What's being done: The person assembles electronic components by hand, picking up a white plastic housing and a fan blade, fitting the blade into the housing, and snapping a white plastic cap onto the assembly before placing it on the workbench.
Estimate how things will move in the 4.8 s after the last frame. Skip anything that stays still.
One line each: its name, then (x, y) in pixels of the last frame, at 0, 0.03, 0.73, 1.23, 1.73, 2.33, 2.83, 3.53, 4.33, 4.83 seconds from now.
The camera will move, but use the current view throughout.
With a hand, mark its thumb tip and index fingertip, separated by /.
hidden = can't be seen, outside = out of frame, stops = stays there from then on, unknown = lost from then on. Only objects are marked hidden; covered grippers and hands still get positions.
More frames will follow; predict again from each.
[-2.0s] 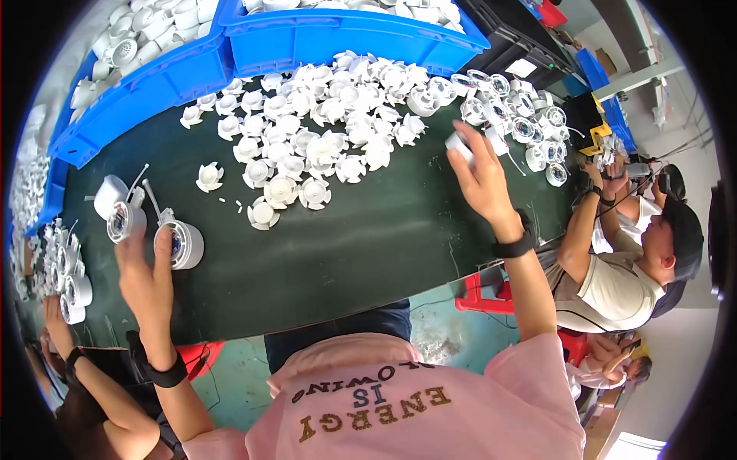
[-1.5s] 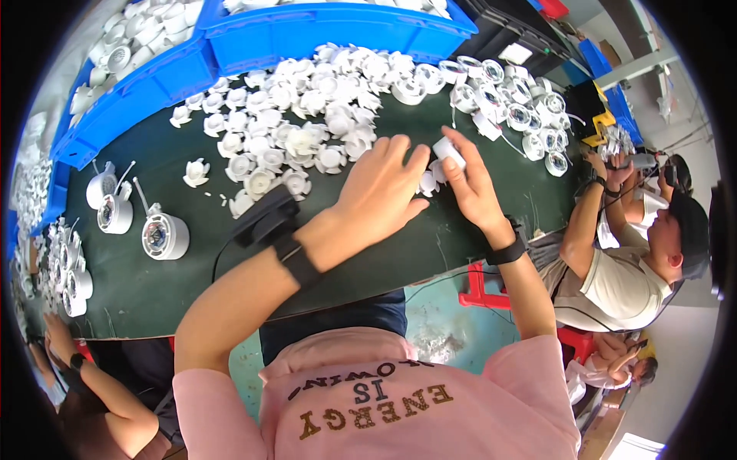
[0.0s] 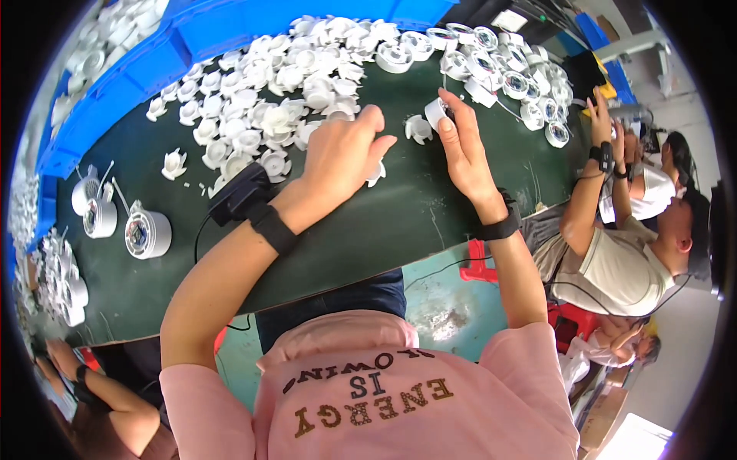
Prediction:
white motor housing with wire: (438, 114) (436, 113) (414, 115) (248, 274) (206, 288) (234, 240) (272, 255) (293, 289) (291, 268) (409, 226)
white fan blade: (418, 129) (418, 129) hidden hidden (239, 283) (276, 231) (295, 251) hidden hidden hidden
white plastic ring housing: hidden hidden hidden hidden outside (298, 213) (324, 247) (334, 284) (323, 264) (392, 228)
left hand: (387, 141)/(373, 132) (386, 140)/(372, 129) (347, 277)/(347, 239) (302, 259)/(281, 204) (209, 258)/(234, 233) (253, 217)/(273, 206) (259, 230)/(287, 219) (294, 279)/(307, 244) (291, 252)/(303, 227) (192, 44)/(192, 14)
right hand: (451, 121)/(445, 94) (448, 121)/(443, 93) (428, 131)/(429, 97) (303, 272)/(238, 216) outside (318, 185)/(325, 180) (330, 278)/(326, 212) (324, 322)/(315, 236) (314, 299)/(312, 205) (390, 250)/(405, 200)

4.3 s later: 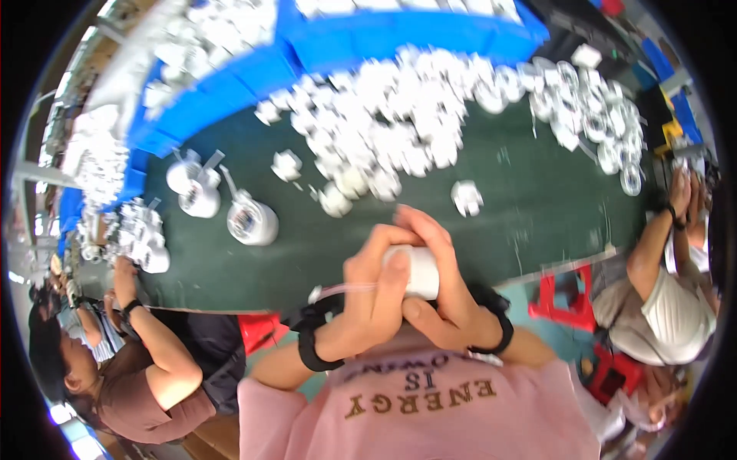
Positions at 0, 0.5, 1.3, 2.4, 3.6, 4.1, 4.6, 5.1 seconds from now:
white motor housing with wire: (398, 271) (493, 254) (480, 260) (420, 291) (221, 199) stops
white plastic ring housing: (423, 273) (478, 252) (467, 271) (404, 288) hidden hidden hidden hidden
white plastic cap with tab: hidden hidden (250, 40) (381, 287) (236, 202) stops
white fan blade: (466, 198) (466, 198) (466, 198) (466, 198) (466, 198) (466, 198) (421, 245) (377, 287)
white motor housing with wire: hidden hidden hidden hidden (504, 183) (475, 186) (394, 251) (353, 280)
left hand: (400, 258)/(409, 241) (309, 66)/(304, 37) (261, 47)/(253, 35) (393, 280)/(403, 252) (250, 235)/(245, 219) (263, 272)/(244, 247) (409, 275)/(378, 218) (368, 281)/(362, 260)
right hand: (409, 301)/(422, 224) (474, 271)/(491, 229) (447, 284)/(492, 245) (420, 326)/(432, 259) (505, 194)/(507, 158) (480, 199)/(477, 164) (404, 265)/(377, 204) outside

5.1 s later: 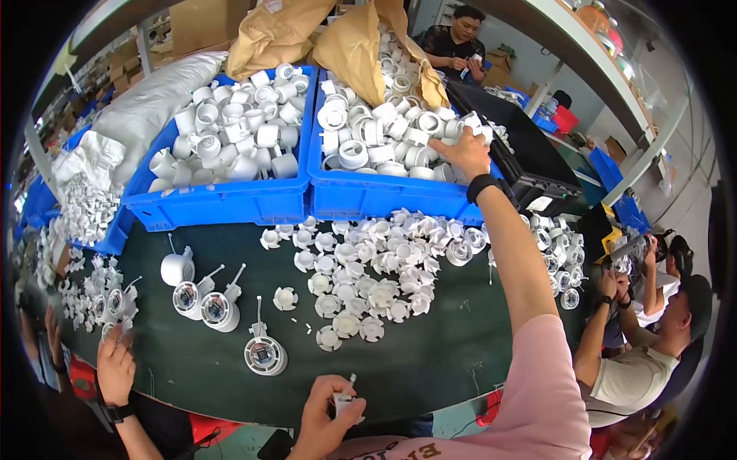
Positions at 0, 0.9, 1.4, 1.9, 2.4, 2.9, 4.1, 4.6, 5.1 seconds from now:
white fan blade: (355, 409) (357, 402) (367, 411) (376, 390) (375, 390) (378, 394) hidden hidden hidden
white motor housing with wire: (343, 405) (340, 404) (354, 414) (365, 395) (364, 395) (360, 394) (389, 377) (447, 381) (427, 388)
white plastic ring housing: hidden (393, 232) (400, 239) (414, 288) (424, 375) (408, 394) (402, 367) (439, 369) (406, 386)
white plastic ring housing: hidden (392, 251) (429, 278) stops
white plastic ring housing: hidden (364, 236) (367, 257) stops
left hand: (357, 406)/(351, 389) (330, 380)/(354, 384) (342, 387)/(374, 395) (360, 369)/(388, 367) (366, 376)/(379, 368) (372, 389)/(373, 368) (405, 398)/(390, 352) (241, 175)/(220, 167) (353, 364)/(383, 323)
right hand: (433, 147)/(464, 130) (390, 264)/(382, 232) (404, 251)/(393, 225) (429, 268)/(412, 261) (427, 385)/(415, 349) (412, 406)/(405, 369) (396, 407)/(414, 354) (431, 391)/(460, 355) (424, 405)/(432, 356)

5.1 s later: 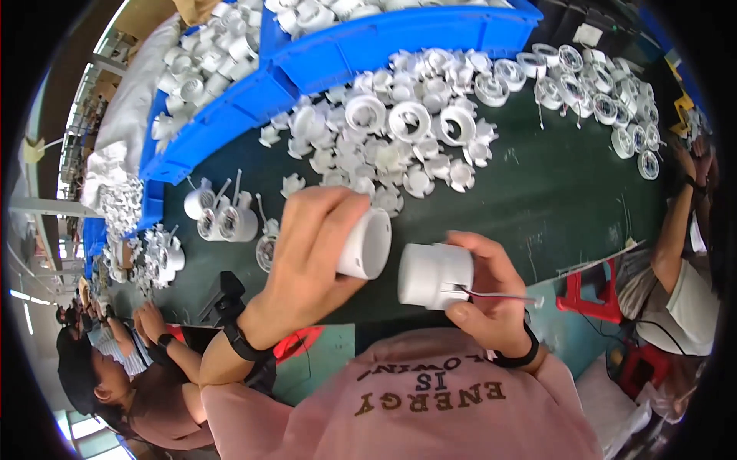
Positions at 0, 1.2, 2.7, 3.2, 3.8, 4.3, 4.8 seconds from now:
white motor housing with wire: (454, 277) (412, 319) (221, 192) stops
white plastic cap with tab: (364, 243) (389, 331) (235, 195) stops
white motor housing with wire: hidden hidden (495, 129) (564, 181) (556, 198) (525, 155) (520, 157)
white fan blade: hidden hidden (479, 158) (497, 162) (513, 166) (513, 168) (512, 161)
white fan blade: hidden hidden (459, 182) (477, 192) (494, 202) stops
left hand: (352, 250)/(358, 193) (398, 350)/(386, 299) (274, 255)/(252, 233) (519, 207)/(516, 181) (520, 159)/(489, 162) (426, 324)/(423, 313) (413, 313)/(409, 303)
right hand: (443, 302)/(455, 233) (410, 346)/(399, 291) (484, 144)/(482, 110) (583, 167)/(561, 150) (560, 191)/(556, 167) (526, 158)/(528, 129) (516, 165)/(518, 129)

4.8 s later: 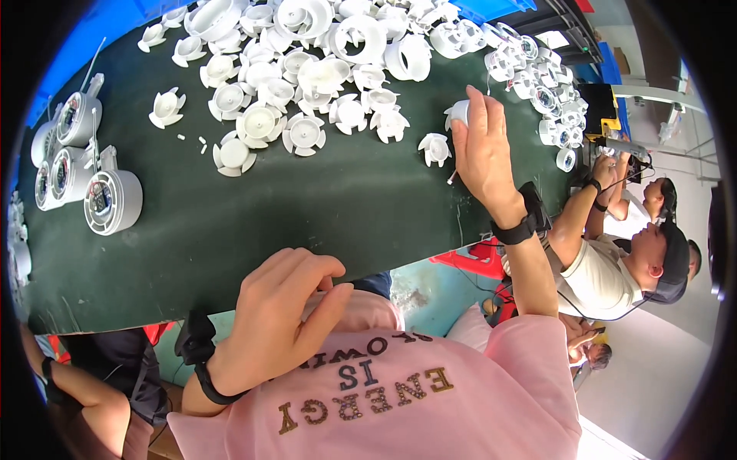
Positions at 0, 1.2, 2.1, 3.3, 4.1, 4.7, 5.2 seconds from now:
white plastic ring housing: (408, 58) (354, 252) (344, 260) (421, 185) (477, 168) (428, 223) (361, 292)
white motor housing with wire: (463, 114) (312, 216) (315, 266) (444, 203) (494, 188) (387, 247) (382, 295)
white fan blade: (454, 115) (308, 239) hidden hidden hidden hidden hidden
white plastic cap with tab: hidden hidden hidden hidden hidden (349, 252) (321, 289)
left hand: (341, 289)/(336, 277) (286, 200)/(319, 169) (300, 235)/(318, 225) (356, 175)/(358, 151) unknown
right hand: (455, 120)/(472, 86) (386, 261)/(341, 243) (345, 279)/(341, 216) (410, 226)/(443, 169) (528, 184)/(479, 152) (356, 292)/(371, 201) (358, 341)/(375, 235)

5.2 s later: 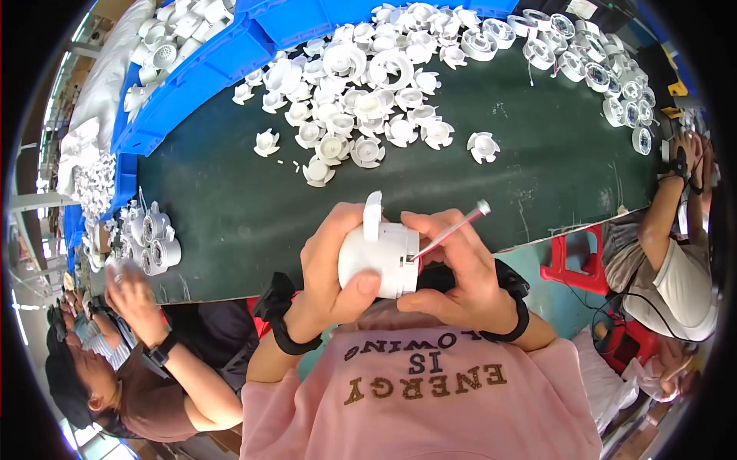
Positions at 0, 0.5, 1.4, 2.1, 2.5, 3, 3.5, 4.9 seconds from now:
white plastic ring housing: (391, 260) (373, 280) hidden hidden hidden hidden hidden hidden
white plastic ring housing: (390, 70) (390, 70) (390, 70) (390, 70) (390, 70) (390, 70) (390, 70) (500, 110)
white motor housing with wire: (408, 262) (385, 288) (222, 221) (206, 206) stops
white plastic cap with tab: (365, 258) (352, 293) (229, 222) (222, 206) stops
white motor housing with wire: (538, 53) (538, 53) (543, 57) (515, 132) (489, 136) (479, 141) (370, 250) (406, 137)
left hand: (374, 268)/(372, 208) (370, 342)/(354, 250) (217, 206)/(218, 194) (266, 247)/(251, 227) (334, 265)/(328, 245) (344, 262)/(341, 241) (418, 281)/(372, 202) (426, 145)/(401, 117)
right hand: (396, 308)/(407, 216) (381, 336)/(377, 243) (539, 70)/(539, 43) (524, 136)/(525, 127) (496, 142)/(496, 105) (487, 151)/(482, 114) (405, 289)/(374, 222) (529, 95)/(494, 111)

